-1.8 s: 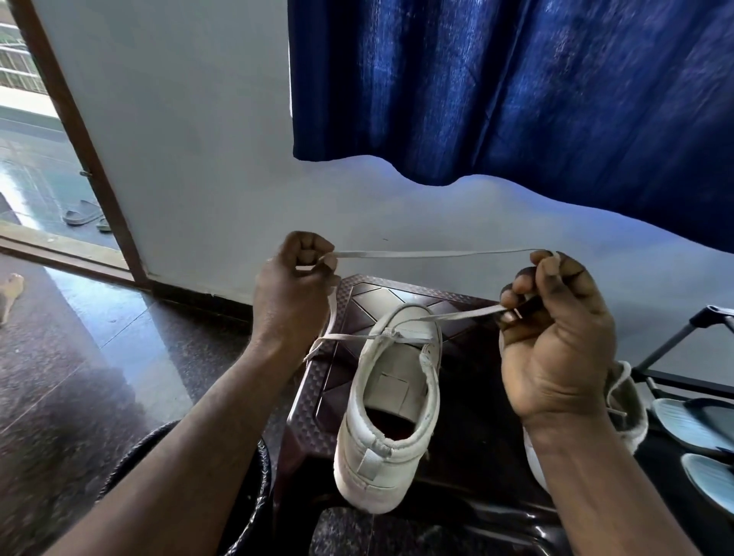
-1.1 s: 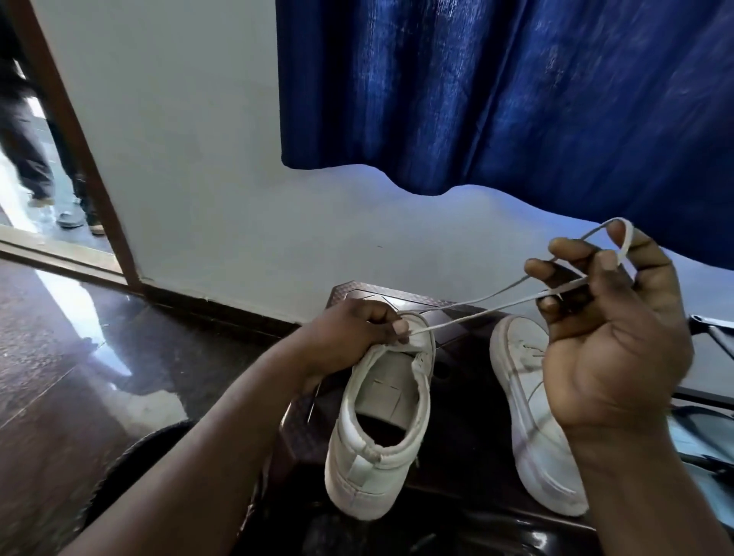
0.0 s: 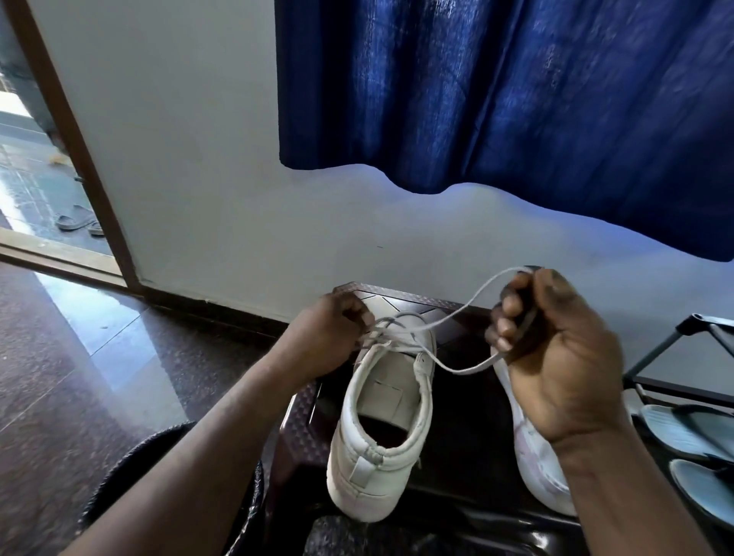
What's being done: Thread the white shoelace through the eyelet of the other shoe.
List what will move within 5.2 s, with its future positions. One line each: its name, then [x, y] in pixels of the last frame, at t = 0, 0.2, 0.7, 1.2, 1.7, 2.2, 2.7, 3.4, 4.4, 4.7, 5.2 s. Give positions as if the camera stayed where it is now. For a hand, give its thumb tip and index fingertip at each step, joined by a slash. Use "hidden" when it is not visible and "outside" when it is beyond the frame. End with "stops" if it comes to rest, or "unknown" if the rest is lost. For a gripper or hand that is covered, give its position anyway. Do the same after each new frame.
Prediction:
white shoelace: [459, 311] [447, 340] [429, 306] [420, 309] [425, 325] [419, 331] [427, 355] [439, 359] [453, 353] [462, 342] [456, 343]
white sneaker: [382, 415] [382, 415] [382, 415] [382, 415] [382, 415] [384, 418] [403, 426] stops
left hand: [369, 323]/[375, 328] [420, 292]/[433, 286] [333, 314]/[336, 309] [351, 310]/[353, 315] [422, 313]/[416, 329] [419, 327]/[404, 340] [419, 345]/[406, 352] [421, 349]/[426, 359] [418, 350]/[406, 365] stops
right hand: [532, 273]/[512, 287] [481, 290]/[459, 310] [476, 296]/[467, 318] [472, 302]/[462, 330] [431, 320]/[427, 343] [400, 356]/[423, 336] [445, 359]/[437, 366] [453, 362]/[436, 367] [429, 338]/[429, 363] [502, 304]/[500, 335] [485, 306]/[480, 341]

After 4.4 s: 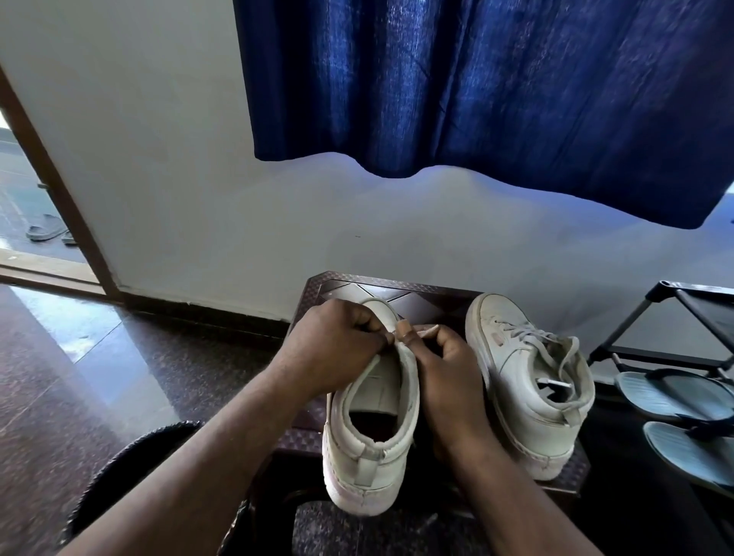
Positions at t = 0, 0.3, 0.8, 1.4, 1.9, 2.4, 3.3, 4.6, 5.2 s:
white shoelace: [422, 332] [429, 321] [423, 323] [389, 332] [424, 324] [419, 326] [415, 331] [380, 319] [375, 322]
left hand: [388, 333]/[376, 348] [393, 334]/[381, 346] [392, 334]/[380, 346] [387, 331]/[376, 345] [391, 332]/[373, 344] [384, 327]/[366, 342] [375, 298]/[371, 299] [354, 276]/[340, 287] [342, 284]/[340, 308]
right hand: [397, 319]/[400, 345] [466, 280]/[464, 311] [449, 283]/[446, 319] [391, 311]/[398, 339] [464, 289]/[455, 306] [436, 300]/[439, 317] [446, 295]/[444, 311] [408, 336]/[410, 336] [423, 342]/[424, 352]

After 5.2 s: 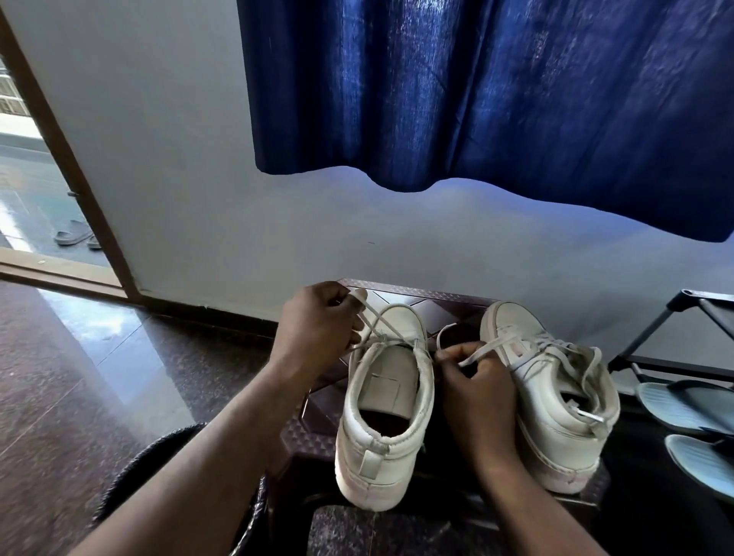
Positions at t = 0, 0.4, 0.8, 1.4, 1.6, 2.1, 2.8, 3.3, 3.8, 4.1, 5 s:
white shoelace: [392, 329] [395, 338] [405, 340] [401, 340] [398, 340] [395, 345] [401, 349] [401, 348] [412, 345] [445, 303] [499, 270]
left hand: [360, 292]/[358, 316] [360, 320]/[376, 317] [384, 320]/[383, 316] [379, 348]/[386, 320] [368, 347]/[375, 324] [357, 352]/[365, 334] [380, 326]/[362, 345] [347, 343]/[349, 355] [340, 351]/[332, 363] [416, 287]/[417, 297] [447, 286]/[444, 303]
right hand: [439, 350]/[441, 360] [437, 349]/[437, 357] [415, 335]/[416, 354] [424, 343]/[428, 357] [433, 349]/[440, 362] [434, 356]/[439, 371] [412, 348]/[416, 355] [408, 357]/[413, 344] [430, 344]/[436, 334] [477, 286]/[477, 275] [545, 260]/[538, 244]

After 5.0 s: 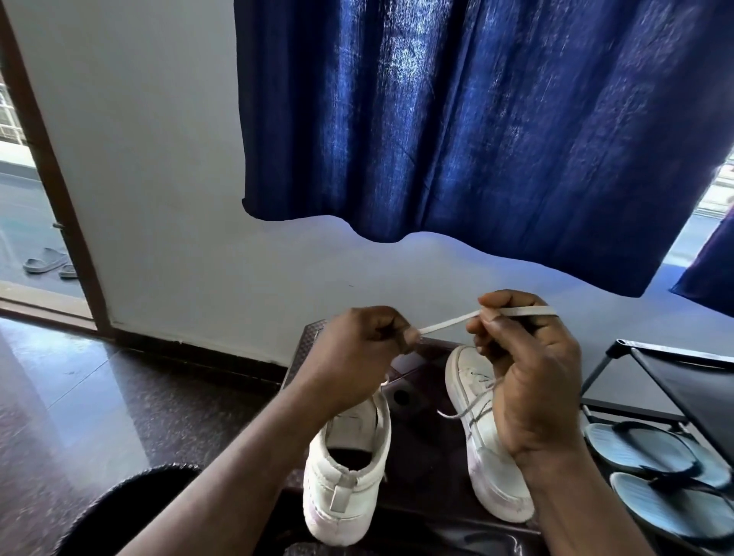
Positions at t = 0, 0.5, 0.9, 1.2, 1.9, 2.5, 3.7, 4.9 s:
white shoelace: [453, 321] [445, 336] [442, 342] [417, 344] [343, 381] [328, 377] [326, 376] [376, 369]
left hand: [413, 333]/[409, 347] [403, 338]/[406, 347] [438, 344]/[438, 342] [364, 353]/[364, 359] [340, 385]/[322, 394] [328, 388]/[324, 391] [311, 383]/[315, 392] [320, 382]/[326, 385]
right hand: [488, 315]/[481, 303] [469, 324]/[455, 319] [454, 330]/[436, 335] [468, 326]/[450, 324] [345, 361]/[348, 366] [335, 372]/[337, 362] [334, 376]/[338, 374] [402, 329]/[394, 320]

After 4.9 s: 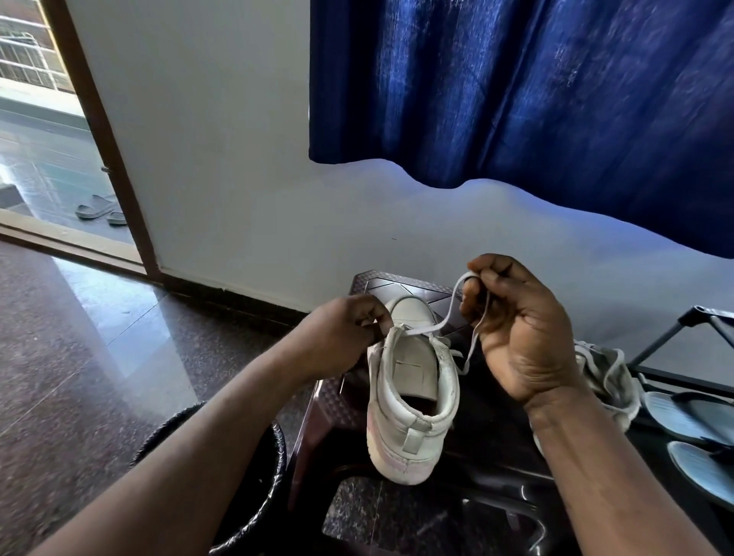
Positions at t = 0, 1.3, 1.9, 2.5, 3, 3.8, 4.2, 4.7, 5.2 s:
white shoelace: [445, 319] [453, 307] [424, 331] [420, 329] [414, 331] [423, 333] [413, 329] stops
left hand: [381, 329]/[387, 332] [363, 340]/[373, 346] [360, 352]/[363, 338] [374, 340]/[394, 342] [337, 337]/[338, 347] [390, 336]/[398, 328] [356, 327]/[359, 333] [381, 328]/[389, 333] [374, 335]/[392, 335]
right hand: [478, 277]/[474, 266] [519, 288]/[516, 260] [449, 335]/[447, 329] [436, 334]/[422, 348] [438, 329]/[439, 335] [446, 326]/[448, 318] [438, 325]/[449, 327] [433, 330]/[435, 328] [431, 326]/[425, 328]

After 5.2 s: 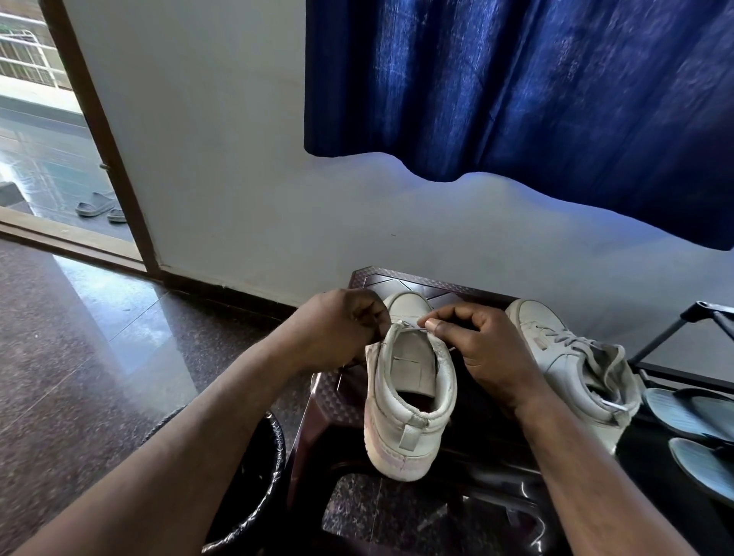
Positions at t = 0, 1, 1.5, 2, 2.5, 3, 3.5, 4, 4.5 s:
white shoelace: [411, 326] [399, 324] [398, 323] [399, 325] [397, 325] [411, 327] [401, 325] [400, 325] [394, 321]
left hand: [371, 331]/[389, 332] [395, 321]/[389, 342] [381, 316]/[378, 323] [374, 329]/[390, 328] [375, 334]/[385, 338] [373, 331]/[390, 335] [378, 326]/[390, 321] [381, 337]/[388, 330] [381, 334]/[379, 320]
right hand: [429, 322]/[423, 324] [406, 329]/[408, 333] [408, 327]/[409, 331] [405, 331]/[404, 330] [409, 323]/[409, 329] [443, 300]/[425, 324] [408, 319]/[408, 333] [398, 328]/[397, 336] [404, 316]/[407, 332]

